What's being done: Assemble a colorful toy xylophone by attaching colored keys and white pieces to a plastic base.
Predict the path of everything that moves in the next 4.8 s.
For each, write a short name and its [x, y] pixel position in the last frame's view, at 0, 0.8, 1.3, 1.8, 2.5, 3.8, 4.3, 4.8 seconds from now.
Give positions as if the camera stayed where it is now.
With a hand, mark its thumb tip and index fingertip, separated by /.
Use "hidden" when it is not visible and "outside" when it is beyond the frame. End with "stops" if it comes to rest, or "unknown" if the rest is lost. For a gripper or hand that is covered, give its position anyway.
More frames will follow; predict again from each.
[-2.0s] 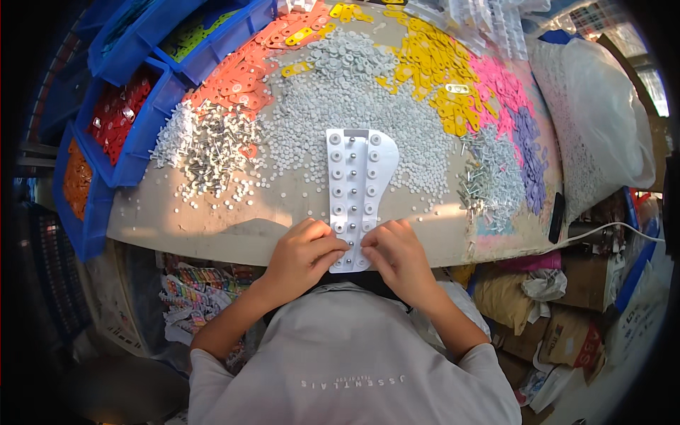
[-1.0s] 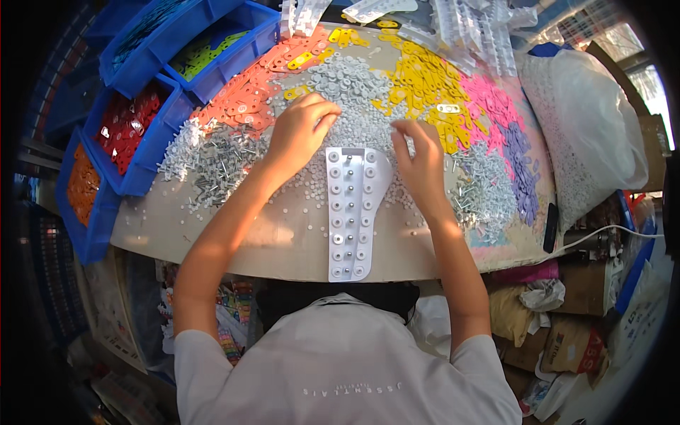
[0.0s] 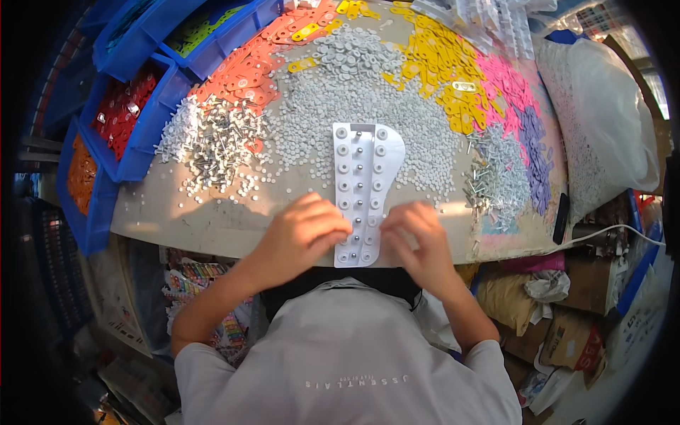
small white washer: [350, 228] [348, 253] stops
small white washer: [384, 227] [370, 252] stops
left hand: [342, 232]/[346, 225] [339, 261]/[343, 253] [342, 264]/[343, 259] [284, 218]/[272, 196] [271, 222]/[267, 214] [100, 187]/[98, 193] [120, 193]/[123, 189] [95, 174]/[99, 177]
right hand: [388, 230]/[390, 223] [371, 256]/[374, 249] [370, 257]/[372, 250] [409, 216]/[415, 205] [416, 215]/[418, 208] [162, 102]/[168, 91] [155, 137]/[158, 121] [147, 141]/[157, 127]

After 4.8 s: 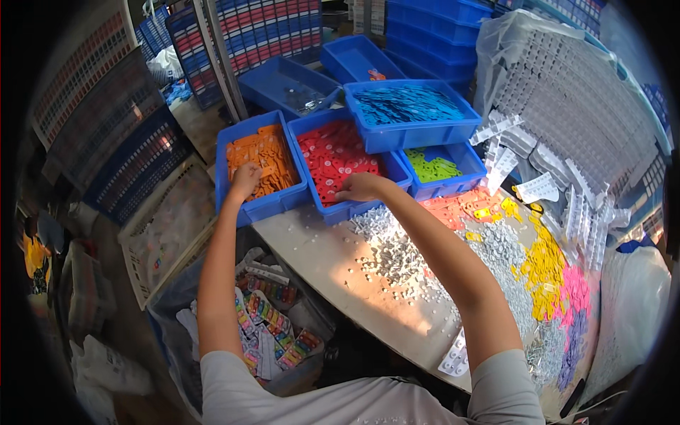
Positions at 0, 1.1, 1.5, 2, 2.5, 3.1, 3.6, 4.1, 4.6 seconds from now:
orange xylophone key: hidden [265, 153] [462, 280] [475, 310] [442, 309] [458, 289] [487, 293] stops
red xylophone key: hidden [443, 217] [523, 326] [521, 345] [503, 305] [481, 303] stops
left hand: [258, 170]/[258, 175] [261, 162]/[263, 158] [442, 281]/[450, 278] [452, 315]/[466, 304] [435, 306]/[434, 302] [452, 282]/[455, 284] [478, 287]/[476, 284] [476, 253]/[481, 224] [384, 126]/[378, 120]
right hand: [335, 200]/[343, 195] [450, 221]/[445, 220] [515, 335]/[513, 336] [518, 343]/[519, 338] [500, 310]/[502, 309] [478, 303]/[491, 289] [475, 304]/[506, 287] [477, 304]/[505, 286] [460, 224]/[465, 209]

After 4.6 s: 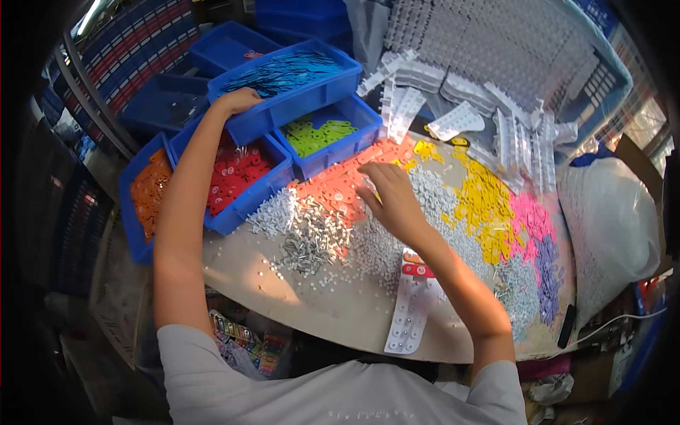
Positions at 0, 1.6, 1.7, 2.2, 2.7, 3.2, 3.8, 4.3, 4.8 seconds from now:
green xylophone key: hidden [351, 115] [358, 131] [439, 261] [412, 296] [410, 294] [411, 295] stops
blue xylophone key: hidden [245, 82] [243, 86] [251, 82] [397, 267] [420, 278] stops
left hand: [262, 107]/[257, 102] [257, 76]/[255, 82] [255, 87]/[254, 83] [249, 78]/[248, 77] [378, 266]/[378, 264] [403, 277]/[399, 271] [407, 280]/[405, 268] [327, 189]/[326, 185] [336, 201]/[331, 199]
right hand: [361, 190]/[363, 172] [357, 107]/[359, 108] [367, 121]/[365, 127] [443, 267]/[442, 262] [418, 298]/[423, 293] [409, 294]/[431, 270] [408, 295]/[435, 271] [414, 293]/[433, 274] [386, 194]/[377, 184]

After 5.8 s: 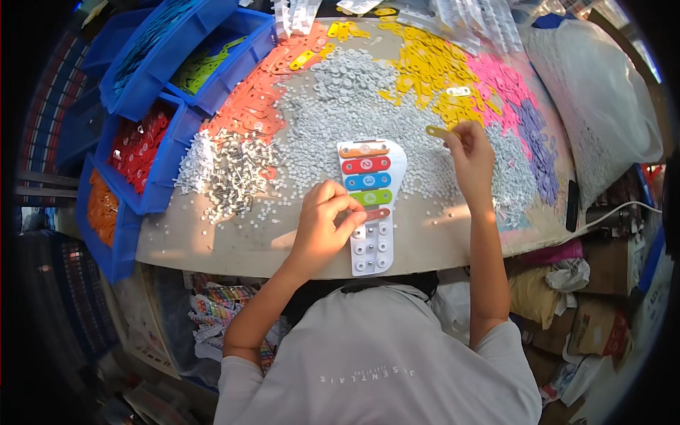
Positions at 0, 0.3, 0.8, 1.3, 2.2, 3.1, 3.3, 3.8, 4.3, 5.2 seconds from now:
yellow xylophone key: [440, 133] [435, 194] [371, 232] stops
pink xylophone key: hidden hidden hidden hidden [489, 91] [369, 249] stops
purple xylophone key: hidden hidden hidden hidden hidden hidden hidden hidden [544, 153] [458, 204]
left hand: [362, 217]/[357, 213] [367, 215]/[360, 206] [354, 229]/[338, 202] [356, 233]/[337, 204] [321, 225]/[319, 219] [356, 247]/[343, 221] [360, 249]/[345, 222] [327, 250]/[316, 230] [324, 243]/[317, 228] [330, 242]/[326, 227]
right hand: [446, 136]/[452, 135] [447, 192]/[451, 190] [381, 228]/[387, 224] [385, 229]/[399, 229] [483, 90]/[493, 89] [380, 246]/[385, 244] [383, 244]/[396, 239] [530, 166]/[531, 160] [542, 155]/[543, 149] [463, 212]/[464, 201]

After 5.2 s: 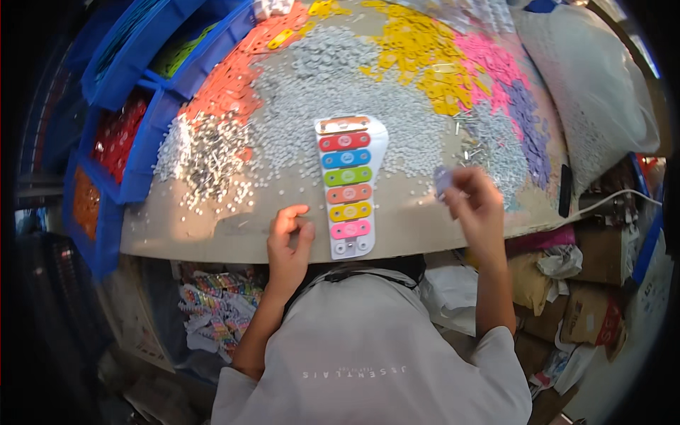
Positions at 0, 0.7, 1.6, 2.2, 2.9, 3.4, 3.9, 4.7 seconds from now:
purple xylophone key: [442, 183] [347, 249] stops
small white pin: hidden hidden hidden hidden hidden [218, 209] [304, 178] [323, 124]
small white pin: hidden hidden hidden hidden hidden [496, 201] [463, 179] [359, 123]
left hand: [309, 225]/[304, 210] [336, 245]/[318, 211] [304, 298]/[298, 300] [307, 300]/[296, 301] [166, 180]/[167, 181] [213, 209]/[210, 207] [294, 177]/[297, 177] [319, 121]/[319, 123]
right hand: [449, 192]/[449, 180] [362, 248]/[364, 237] [395, 216]/[400, 226] [394, 217]/[398, 225] [442, 198]/[444, 201] [494, 207]/[497, 207] [458, 185]/[461, 184] [363, 122]/[371, 119]

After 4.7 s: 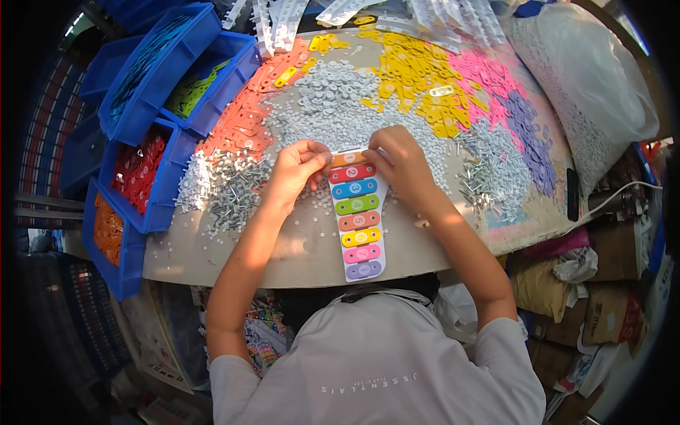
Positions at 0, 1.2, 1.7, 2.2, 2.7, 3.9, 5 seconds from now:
small white pin: hidden hidden [205, 181] [203, 179] [332, 171] [341, 173] [346, 174]
small white pin: hidden hidden [517, 181] [513, 172] [375, 164] [373, 168] [381, 170]
left hand: [329, 154]/[329, 156] [237, 163]/[236, 160] [205, 184]/[202, 182] [209, 179]/[208, 179] [325, 174]/[330, 174] [342, 170]/[332, 165] [208, 193]/[205, 197]
right hand: [369, 152]/[376, 149] [497, 161]/[501, 157] [513, 185]/[515, 183] [506, 172]/[508, 171] [378, 164]/[384, 161] [366, 172]/[382, 155] [510, 179]/[513, 178]

